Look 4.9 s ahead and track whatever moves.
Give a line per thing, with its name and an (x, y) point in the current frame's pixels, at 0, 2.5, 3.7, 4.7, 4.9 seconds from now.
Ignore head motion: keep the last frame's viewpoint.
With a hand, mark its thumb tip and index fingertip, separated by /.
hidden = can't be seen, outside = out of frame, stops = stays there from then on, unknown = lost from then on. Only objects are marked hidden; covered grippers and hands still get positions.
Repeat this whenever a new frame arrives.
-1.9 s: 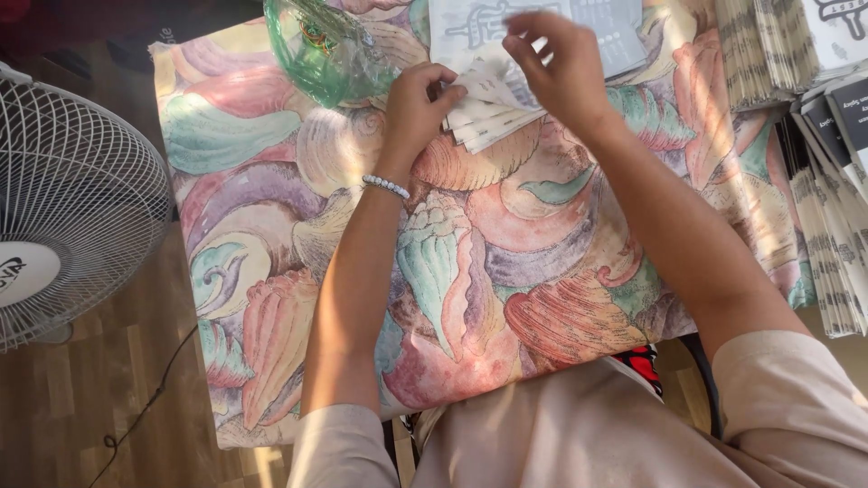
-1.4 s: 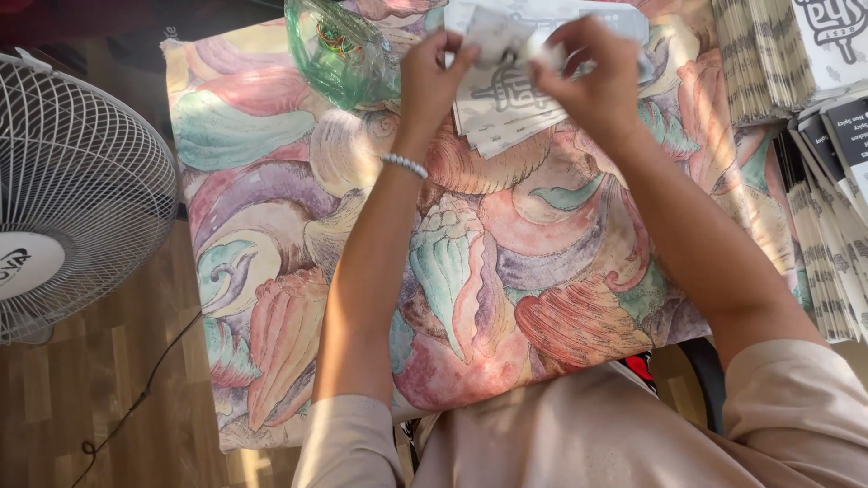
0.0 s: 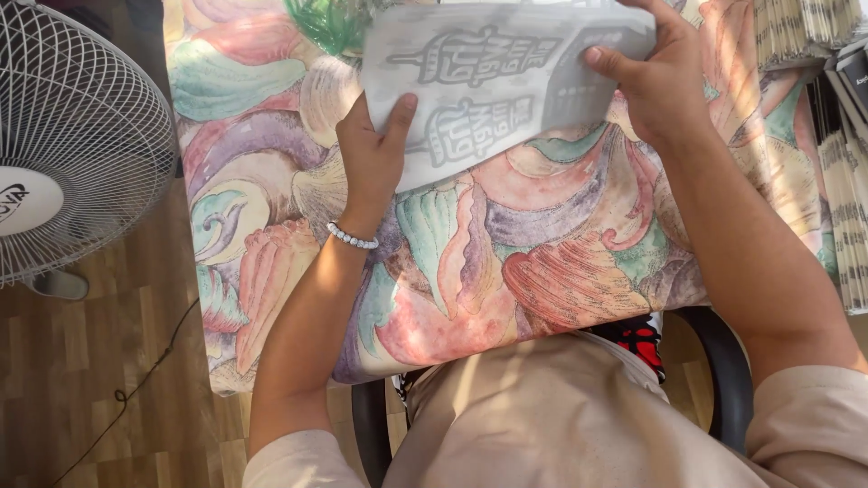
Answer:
printed shawarma paper wrapper: (499, 88) (517, 161) (511, 219) (504, 228) (503, 227)
left hand: (411, 97)/(402, 83) (451, 207)/(459, 201) (413, 156)/(427, 152) (409, 167)/(426, 160) (409, 169)/(428, 163)
right hand: (583, 58)/(610, 6) (536, 79)/(526, 92) (522, 143)/(484, 149) (545, 159)/(496, 156) (543, 160)/(493, 160)

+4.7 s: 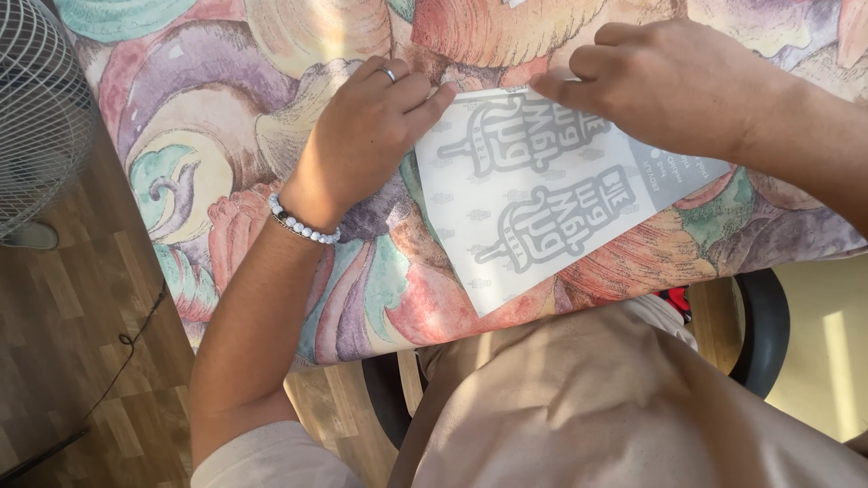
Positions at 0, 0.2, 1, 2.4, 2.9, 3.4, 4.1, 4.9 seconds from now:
printed shawarma paper wrapper: (553, 183) (552, 182) (551, 187) (563, 183) (556, 186) (565, 179) (569, 182) (568, 173)
left hand: (424, 102)/(447, 90) (424, 105)/(450, 94) (405, 99)/(442, 70) (428, 89)/(431, 104) (385, 78)/(389, 80) (459, 130)/(486, 84) (465, 122)/(521, 77) (475, 129)/(521, 75)
right hand: (613, 81)/(543, 79) (611, 83)/(538, 84) (589, 75)/(498, 87) (589, 70)/(486, 80) (582, 75)/(483, 80) (626, 77)/(564, 85) (682, 85)/(601, 69) (765, 73)/(723, 61)

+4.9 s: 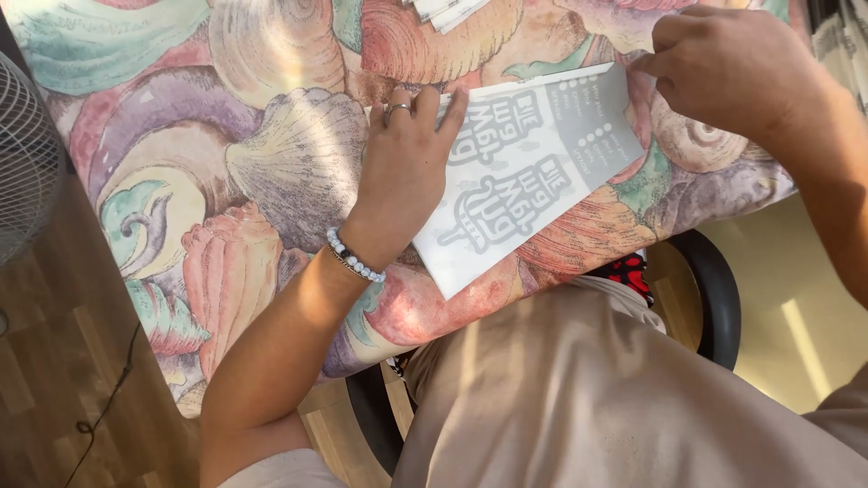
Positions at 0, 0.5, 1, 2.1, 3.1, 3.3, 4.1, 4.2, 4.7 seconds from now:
printed shawarma paper wrapper: (513, 169) (505, 166) (506, 163) (566, 16) (516, 108) (498, 127) (541, 125) stops
left hand: (426, 141)/(458, 91) (427, 123)/(448, 88) (435, 126)/(457, 84) (468, 90)/(469, 66) (396, 114)/(404, 97) (391, 118)/(403, 110) (437, 194)/(444, 185) (438, 193)/(443, 186) (417, 179)/(410, 159)
right hand: (654, 71)/(621, 67) (591, 85)/(563, 82) (536, 88)/(522, 98) (626, 68)/outside unknown

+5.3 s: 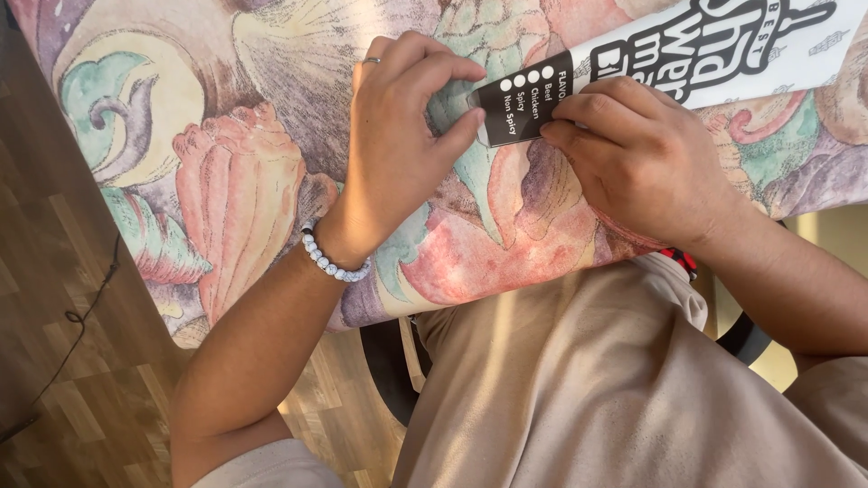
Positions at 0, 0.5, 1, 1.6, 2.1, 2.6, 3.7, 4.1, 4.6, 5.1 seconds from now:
printed shawarma paper wrapper: (658, 65) (658, 64) (657, 65) (665, 64) (662, 69) (661, 71) (650, 74) (657, 67) (671, 53) (648, 60)
left hand: (483, 113)/(482, 81) (484, 121)/(485, 83) (517, 129)/(510, 110) (499, 139)/(515, 127) (484, 143)/(508, 143) (513, 136)/(501, 150) (509, 133)/(513, 129) (500, 138)/(507, 149) (507, 141)/(516, 144) (514, 153)/(593, 118)
right hand: (566, 123)/(545, 128) (569, 121)/(548, 128) (570, 122)/(547, 128) (615, 118)/(599, 123) (650, 120)/(644, 118) (695, 106)/(682, 111) (749, 98)/(729, 102) (707, 85)/(697, 79) (585, 39)/(624, 64) (696, 64)/(712, 73)

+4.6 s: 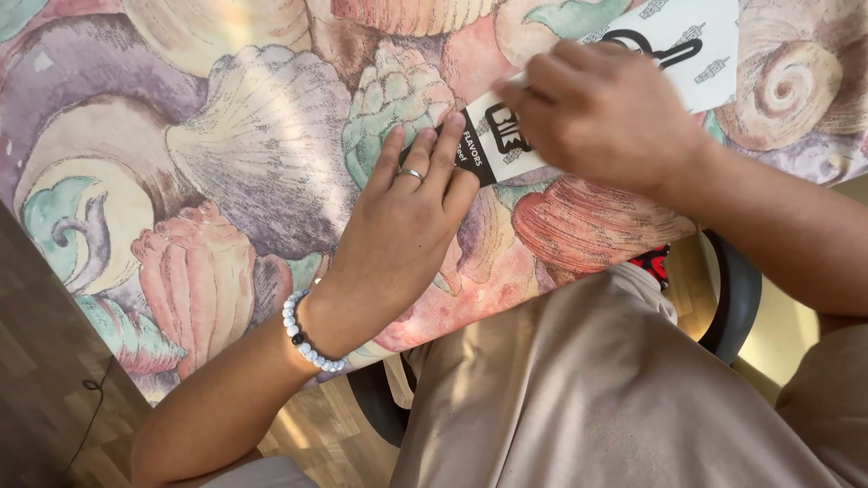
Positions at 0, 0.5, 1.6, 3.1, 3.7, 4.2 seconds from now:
printed shawarma paper wrapper: (576, 98) (569, 114) (591, 115) (571, 114) (597, 128) (599, 114)
left hand: (443, 197)/(451, 199) (453, 204)/(519, 164) (436, 180)/(497, 158) (468, 186)/(543, 144) (432, 182)/(460, 153) (475, 133)/(464, 108)
right hand: (500, 91)/(540, 108) (604, 101)/(620, 108) (673, 112)/(660, 115) (694, 51)/(688, 73) (576, 109)/(522, 84) (701, 9)/(675, 25)

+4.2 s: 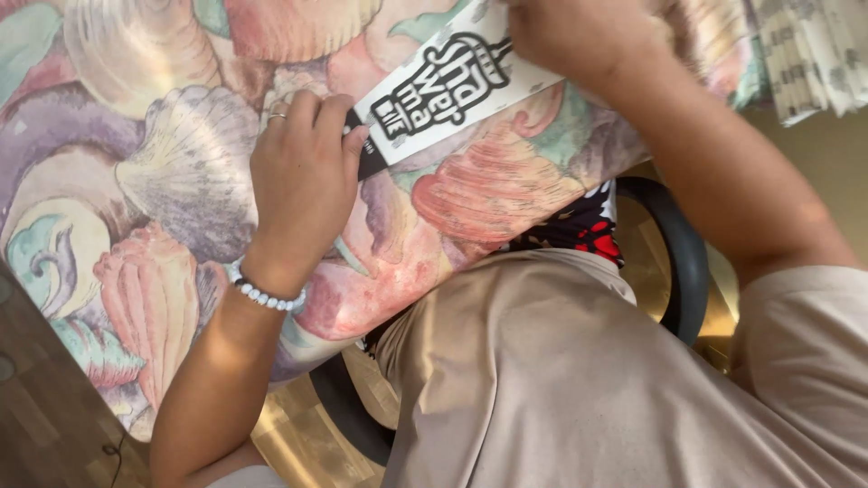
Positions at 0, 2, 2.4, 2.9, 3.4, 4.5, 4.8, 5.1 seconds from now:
printed shawarma paper wrapper: (441, 92) outside stops
left hand: (364, 131)/(349, 111) outside outside outside outside outside outside outside
right hand: (539, 4)/(527, 21) outside outside outside outside outside outside outside

